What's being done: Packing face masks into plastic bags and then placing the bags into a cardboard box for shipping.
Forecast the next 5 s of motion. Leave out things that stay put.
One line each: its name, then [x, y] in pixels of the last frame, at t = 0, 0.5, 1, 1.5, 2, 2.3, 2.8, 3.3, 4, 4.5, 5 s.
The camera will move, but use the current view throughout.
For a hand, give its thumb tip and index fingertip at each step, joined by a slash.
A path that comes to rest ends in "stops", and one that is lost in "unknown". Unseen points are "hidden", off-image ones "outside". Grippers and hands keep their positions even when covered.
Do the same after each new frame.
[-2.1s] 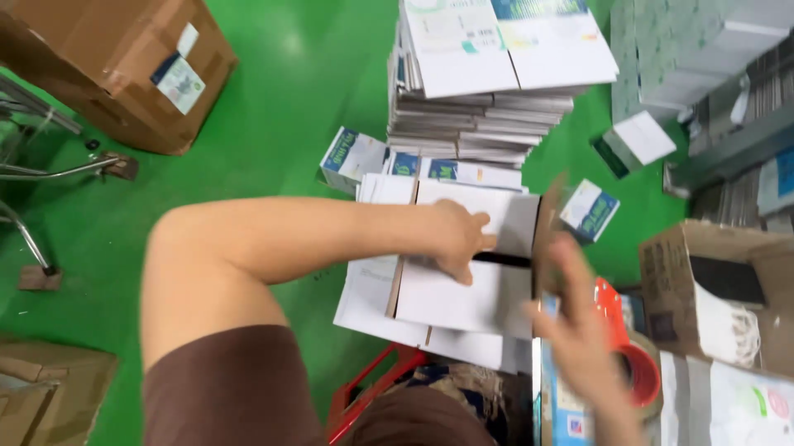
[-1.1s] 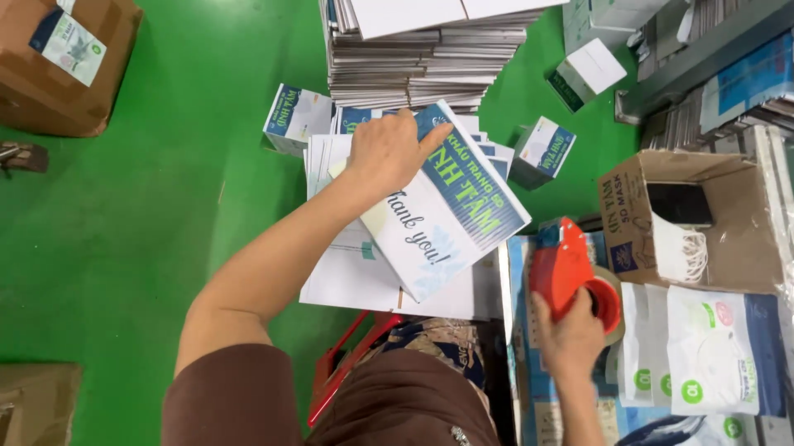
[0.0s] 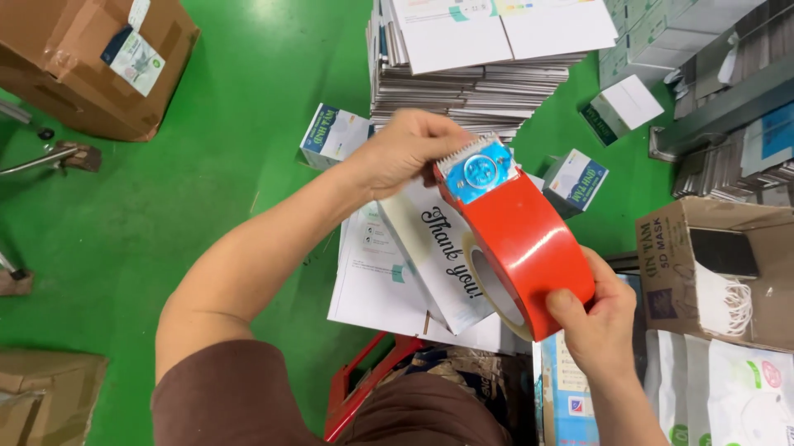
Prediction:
white printed cardboard box: [440, 248] [440, 248] [455, 242] [454, 223] [430, 203] [419, 249] [480, 219] stops
red tape dispenser: [515, 248] [494, 221] [505, 232] [525, 318] [571, 296] [557, 307] stops
left hand: [469, 141]/[474, 160] [421, 148]/[419, 154] [420, 200]/[421, 177] [425, 189]/[385, 190] [371, 162]/[377, 179] [313, 188]/[317, 194] [318, 135]/[324, 137] [444, 297]/[455, 305] outside outside outside
right hand: [550, 283]/[554, 246] [497, 219]/[516, 182] [524, 230]/[530, 201] [477, 333]/[508, 298] [519, 315]/[580, 268] [510, 282]/[534, 237] [648, 337]/[711, 318] outside outside outside outside

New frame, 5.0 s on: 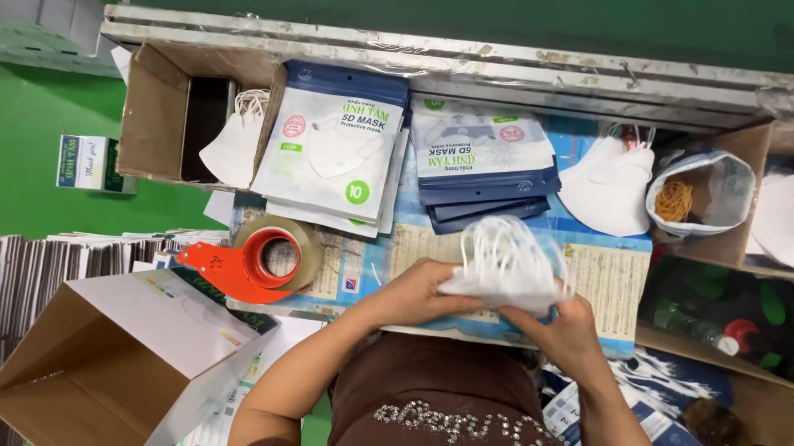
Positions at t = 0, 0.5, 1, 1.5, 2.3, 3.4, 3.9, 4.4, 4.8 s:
stack of white masks: [506, 270] [497, 338] [580, 250] [587, 217] [577, 287] hidden hidden hidden hidden
white and blue mask bag: [484, 151] [484, 151] [493, 151] [486, 156] [519, 233] [497, 334] [340, 148] [334, 139] [493, 338]
stack of filled mask bags: [335, 146] [335, 146] [335, 146] [335, 146] [335, 146] [335, 146] [349, 157] [335, 148] [497, 304]
left hand: [474, 308]/[481, 291] [476, 325]/[486, 302] [477, 195]/[479, 187] [501, 211]/[499, 207] [559, 296]/[557, 265] [498, 288]/[496, 277] [319, 142]/[293, 123] [307, 136]/[285, 126] [422, 323]/[395, 227]
right hand: [504, 309]/[517, 275] [489, 313]/[498, 260] [548, 253]/[539, 236] [531, 238]/[534, 216] [529, 279]/[556, 219] [551, 361]/[550, 337] [415, 125]/[404, 124] [339, 162]/[351, 132] [525, 266]/[502, 254]

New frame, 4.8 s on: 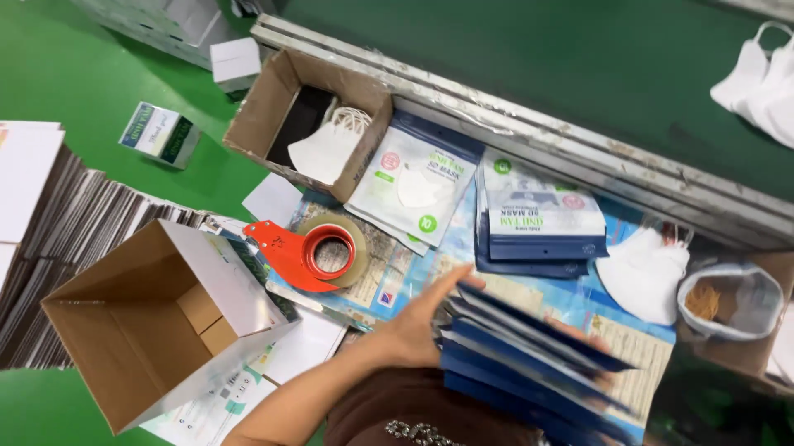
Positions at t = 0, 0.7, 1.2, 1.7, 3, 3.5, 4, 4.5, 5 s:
stack of white masks: [759, 89] hidden hidden hidden [674, 114] [540, 357] [536, 328] [535, 320] [540, 334]
white and blue mask bag: [527, 396] [389, 261] [72, 326] [191, 307] hidden [219, 329] stops
stack of filled mask bags: [533, 365] [444, 261] [98, 317] [193, 313] hidden [218, 331] stops
left hand: [464, 361]/[462, 264] [379, 268]/[407, 251] [43, 359]/[69, 333] [170, 313]/[176, 310] [405, 278]/[374, 226] [497, 354]/[510, 305] [514, 361]/[532, 332] [505, 351]/[512, 340] [509, 370]/[514, 351]
right hand: [559, 338]/[536, 321] [507, 319]/[505, 292] [508, 308]/[506, 295] [507, 308]/[504, 295] [666, 182]/[674, 144] [535, 382]/[537, 340] [519, 351]/[537, 321] [533, 362]/[547, 314] [558, 317]/[554, 302]

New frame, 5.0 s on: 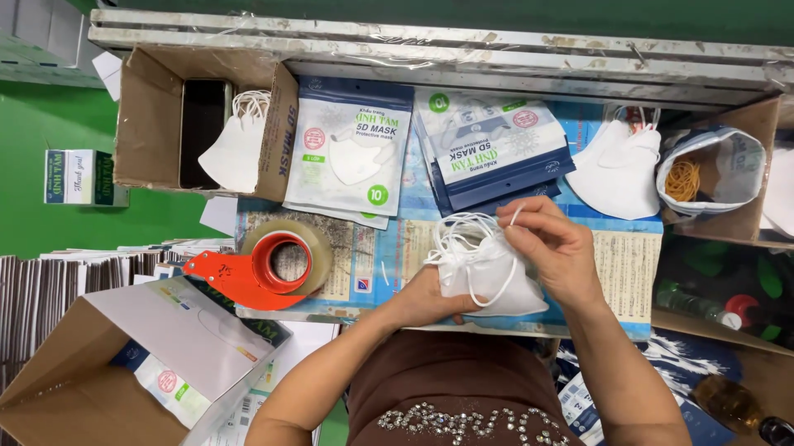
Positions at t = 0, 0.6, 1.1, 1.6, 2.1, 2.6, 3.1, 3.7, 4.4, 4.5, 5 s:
stack of white masks: [484, 270] [493, 263] [497, 260] [471, 241] [453, 232] [454, 235] [461, 242] [475, 296] [497, 326] [501, 331] [607, 212]
single white mask: hidden [511, 263] [523, 255] outside outside stops
single white mask: [615, 171] [615, 171] [615, 171] [615, 171] [627, 151] [642, 174] [473, 243] hidden hidden hidden hidden
left hand: [482, 301]/[486, 279] [482, 300]/[488, 282] [482, 286]/[487, 273] [466, 269]/[470, 260] [447, 252]/[451, 246] [447, 254]/[447, 241] [452, 275]/[457, 259] [465, 311]/[472, 287] [481, 314]/[498, 283] [486, 307]/[510, 282] [499, 186]/[497, 178]
right hand: [511, 236]/[503, 221] [554, 201]/[550, 182] [559, 239]/[557, 228] outside [587, 201]/[603, 175] [662, 208]/[670, 200] [463, 320]/[467, 293] [481, 300]/[488, 262] [498, 298]/[499, 261] [500, 298]/[497, 256] [561, 225]/[550, 212]

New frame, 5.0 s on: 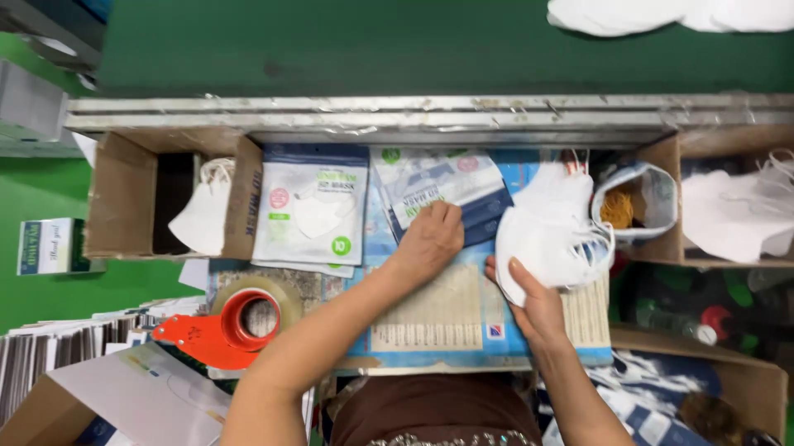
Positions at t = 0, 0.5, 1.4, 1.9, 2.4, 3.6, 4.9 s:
stack of white masks: [552, 248] [514, 221] hidden hidden hidden hidden hidden
stack of white masks: [614, 15] [614, 15] [614, 15] [614, 15] [614, 15] outside [457, 333]
white and blue mask bag: [444, 196] [432, 189] [481, 284] [466, 328] [452, 326] [277, 183] [297, 206]
left hand: [453, 233]/[451, 226] [446, 233]/[448, 221] [499, 336]/[491, 311] [475, 305]/[462, 298] [455, 292]/[453, 282] [299, 187]/[277, 162] [456, 345]/[462, 318]
right hand: [514, 263]/[504, 252] [474, 248]/[471, 228] [499, 315]/[493, 283] [507, 300]/[505, 279] [485, 323]/[488, 321] [434, 5]/outside [462, 336]/[461, 299]

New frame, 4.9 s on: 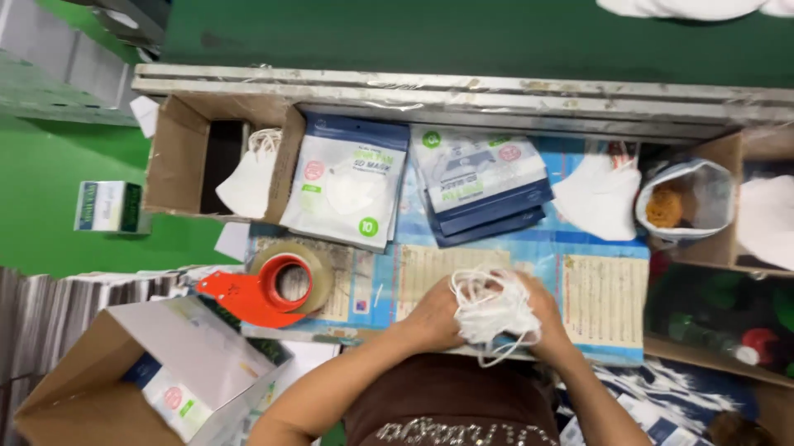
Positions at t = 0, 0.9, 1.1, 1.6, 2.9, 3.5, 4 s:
stack of white masks: [494, 312] [593, 243] [582, 236] [566, 249] hidden hidden hidden
stack of white masks: [682, 7] [682, 7] [682, 7] [682, 7] [682, 7] [682, 7] outside
white and blue mask bag: [481, 173] [475, 182] [471, 179] [480, 191] [532, 317] [427, 206] [355, 182]
left hand: [486, 332]/[495, 306] [488, 223]/[487, 218] [485, 222]/[488, 212] [513, 249]/[514, 242] [537, 297]/[533, 289] [405, 178]/[384, 162] [336, 158]/[330, 146]
right hand: [493, 325]/[496, 289] [547, 258]/[542, 241] [535, 254]/[536, 232] [526, 263]/[525, 241] [546, 305]/[547, 293] [491, 210]/[501, 176] [493, 8]/outside

